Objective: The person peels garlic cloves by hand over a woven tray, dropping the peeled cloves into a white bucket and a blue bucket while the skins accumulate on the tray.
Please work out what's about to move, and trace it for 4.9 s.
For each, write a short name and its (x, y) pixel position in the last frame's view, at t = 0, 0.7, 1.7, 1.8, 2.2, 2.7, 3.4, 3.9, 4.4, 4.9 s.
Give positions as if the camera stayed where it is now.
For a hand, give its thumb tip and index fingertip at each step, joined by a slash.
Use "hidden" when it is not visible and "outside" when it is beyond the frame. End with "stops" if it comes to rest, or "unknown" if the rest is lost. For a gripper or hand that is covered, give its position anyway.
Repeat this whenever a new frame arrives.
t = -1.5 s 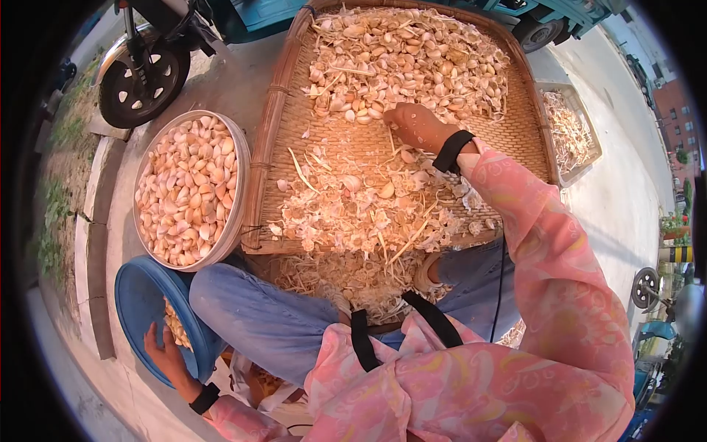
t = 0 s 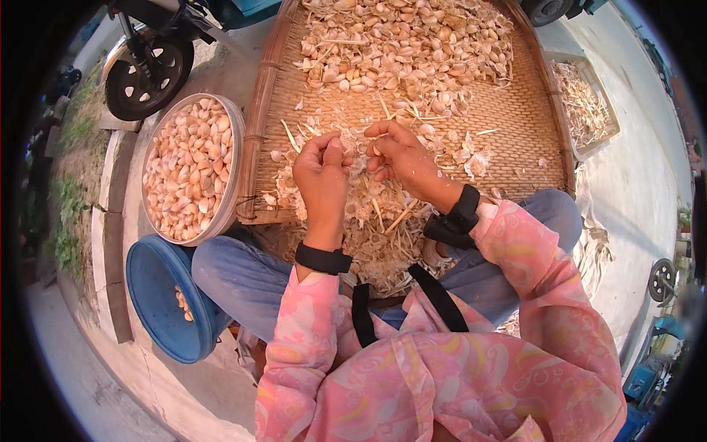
small cream garlic clove: hidden hidden (393, 147) (387, 144) (381, 149) (372, 156) hidden hidden hidden hidden
pointed pale garlic clove: hidden hidden hidden hidden hidden hidden hidden hidden (361, 123) (284, 186)
left hand: (340, 140)/(343, 137) (337, 152)/(342, 144) (164, 149)/(164, 139) (172, 155)/(180, 143) (198, 224)/(213, 218) (285, 204)/(284, 187) (176, 162)/(173, 151) (402, 106)/(404, 99) (365, 129)/(365, 118) (271, 198)/(282, 171)
right hand: (365, 140)/(364, 143) (372, 142)/(371, 141) (383, 127)/(374, 133) (372, 126)/(361, 132) (385, 121)/(390, 116) (379, 163)/(380, 151) (421, 133)/(416, 127) (445, 169)/(424, 147) (618, 372)/(604, 383) outside

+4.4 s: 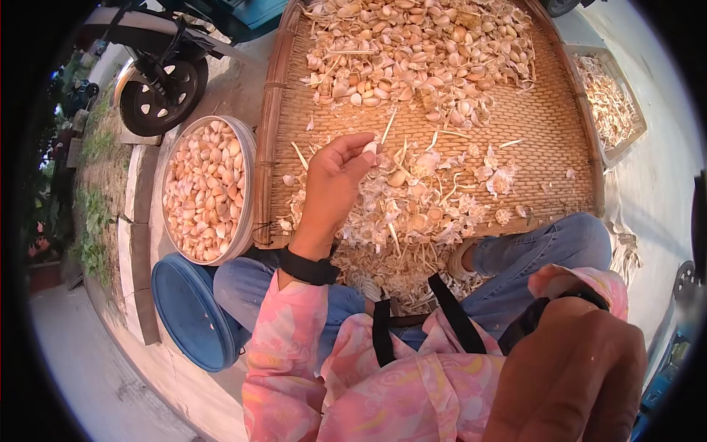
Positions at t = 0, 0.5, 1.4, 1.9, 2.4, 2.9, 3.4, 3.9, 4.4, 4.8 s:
pointed pale garlic clove: (370, 148) (284, 234) hidden hidden hidden hidden hidden hidden hidden hidden
plump pinkish garlic clove: (358, 172) (358, 172) (358, 172) (358, 172) (357, 173) (376, 194) (383, 181) (382, 194) (385, 210) hidden
left hand: (374, 155)/(374, 141) (272, 247)/(282, 217) outside outside (222, 194)/(222, 183) (363, 197)/(372, 200) (362, 186)/(377, 187) (373, 194)/(385, 189) (379, 223)/(393, 226) outside
right hand: outside outside (384, 177)/(381, 172) (383, 177)/(380, 169) (350, 190)/(351, 172) (370, 214)/(372, 197) (385, 184)/(378, 178) (382, 187)/(390, 193) (382, 213)/(396, 204) (386, 253)/(368, 236)

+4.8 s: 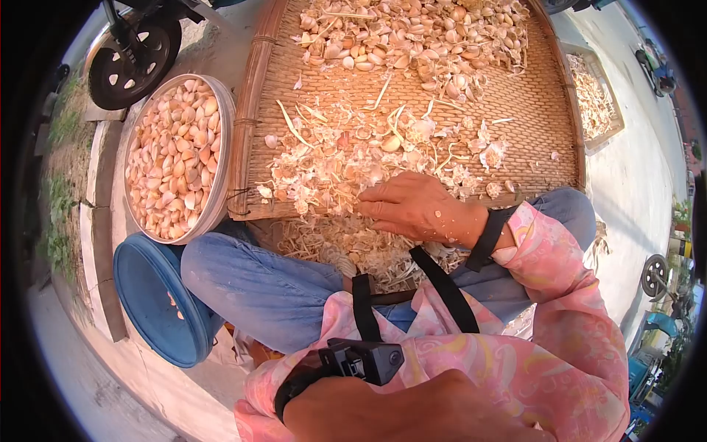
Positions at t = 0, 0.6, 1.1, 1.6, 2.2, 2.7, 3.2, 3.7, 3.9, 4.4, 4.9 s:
yellowish garlic clove: (391, 144) (387, 142) (264, 201) (147, 278) hidden hidden hidden hidden hidden hidden hidden
ivory garlic clove: hidden hidden hidden hidden hidden (386, 151) (464, 205) (606, 341) hidden hidden hidden
right hand: (381, 221)/(364, 202) (390, 154)/(385, 133) (364, 140)/(352, 134) (163, 272)/(153, 266) (391, 152)/(385, 138) (398, 154)/(394, 146) (416, 158)/(425, 158) (415, 189)/(416, 178) (393, 227)/(390, 216) (385, 232)/(380, 222) (376, 239)/(377, 233)

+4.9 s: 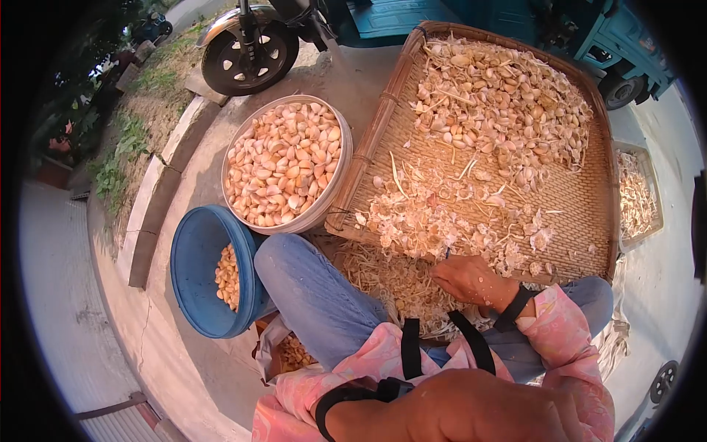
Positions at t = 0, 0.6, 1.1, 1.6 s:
pile of papery garlic skins: (418, 221) (418, 221) (423, 230) (415, 281)
right hand: (439, 281)/(441, 276) (444, 281)/(439, 274) (463, 284)/(459, 262) (502, 203)/(502, 191)

